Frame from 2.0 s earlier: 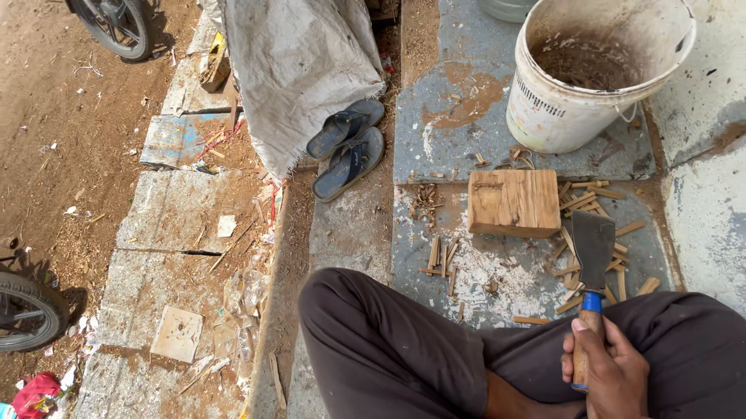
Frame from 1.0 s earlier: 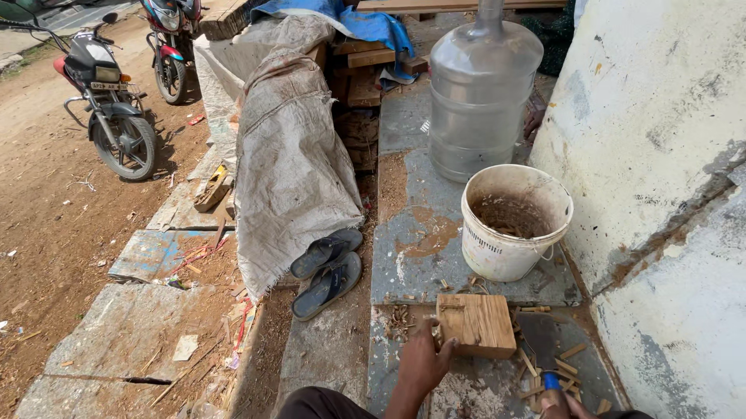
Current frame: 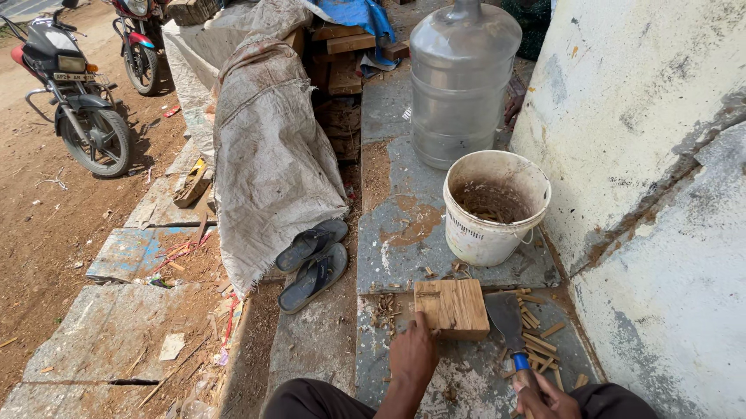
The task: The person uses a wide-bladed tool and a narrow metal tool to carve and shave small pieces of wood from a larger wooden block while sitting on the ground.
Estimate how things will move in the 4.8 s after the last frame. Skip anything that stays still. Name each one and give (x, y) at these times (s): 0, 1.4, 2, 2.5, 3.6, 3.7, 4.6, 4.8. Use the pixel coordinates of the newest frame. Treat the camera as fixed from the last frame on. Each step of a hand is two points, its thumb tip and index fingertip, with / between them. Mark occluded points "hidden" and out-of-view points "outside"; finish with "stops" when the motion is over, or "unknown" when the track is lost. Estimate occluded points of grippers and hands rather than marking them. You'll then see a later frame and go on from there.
wide-bladed chisel with wooden handle and blue collar: (519, 355) hidden hidden (558, 361) (559, 378) stops
wooden block: (451, 308) (451, 308) (475, 329) (476, 362) (462, 308) (457, 309) (463, 314) (463, 314)
left hand: (434, 334)/(417, 316) (463, 310)/(461, 308) (431, 326)/(421, 322) (478, 399)/(466, 335) (461, 346)/(440, 293) (446, 327)/(426, 294) (452, 347)/(440, 344) (455, 343)/(438, 338)

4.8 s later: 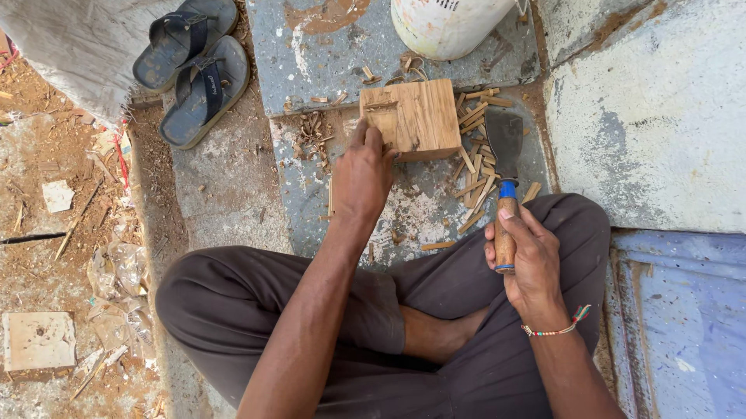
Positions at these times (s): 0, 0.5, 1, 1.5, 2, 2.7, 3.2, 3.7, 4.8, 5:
wide-bladed chisel with wooden handle and blue collar: (508, 186) (472, 218) (440, 217) (435, 221) (433, 223) (433, 222) (433, 223) (433, 222) (447, 220) (428, 232)
small wooden stick: hidden (365, 125) (376, 108) (382, 105) (378, 125) (382, 109) (364, 129) (382, 117) (382, 122) (383, 123)
left hand: (397, 156)/(377, 152) (384, 123)/(373, 122) (387, 122)/(371, 105) (382, 115)/(382, 99) (392, 116)/(393, 104) (381, 122)/(378, 99) (383, 116)/(366, 102) (375, 125)/(372, 117) (377, 124)/(370, 126) (380, 125)/(373, 128)
right hand: (505, 212)/(494, 206) (464, 255)/(465, 223) (438, 255)/(433, 242) (431, 260)/(427, 246) (427, 263)/(425, 246) (427, 262)/(424, 247) (427, 262)/(424, 248) (426, 262)/(423, 247) (446, 264)/(455, 228) (436, 273)/(443, 234)

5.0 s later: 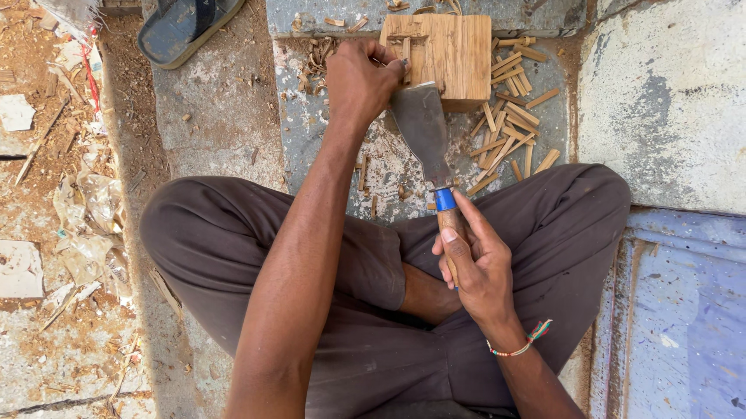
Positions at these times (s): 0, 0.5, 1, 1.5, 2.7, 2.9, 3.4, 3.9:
wide-bladed chisel with wooden handle and blue collar: (442, 187) (426, 182) (425, 180) (422, 186) (439, 154) (441, 204) (419, 184) (427, 177)
left hand: (399, 63)/(390, 67) (401, 63)/(393, 65) (392, 52)/(378, 50) (390, 187)/(412, 150) (414, 142)/(426, 112) (411, 203)/(426, 168) (388, 188)/(406, 147) (390, 180)/(415, 140)
right hand: (447, 231)/(456, 192) (436, 225)/(441, 188) (435, 221)/(434, 187) (432, 228)/(430, 196) (446, 197)/(448, 159) (451, 252)/(454, 206) (428, 233)/(431, 189) (437, 219)/(438, 181)

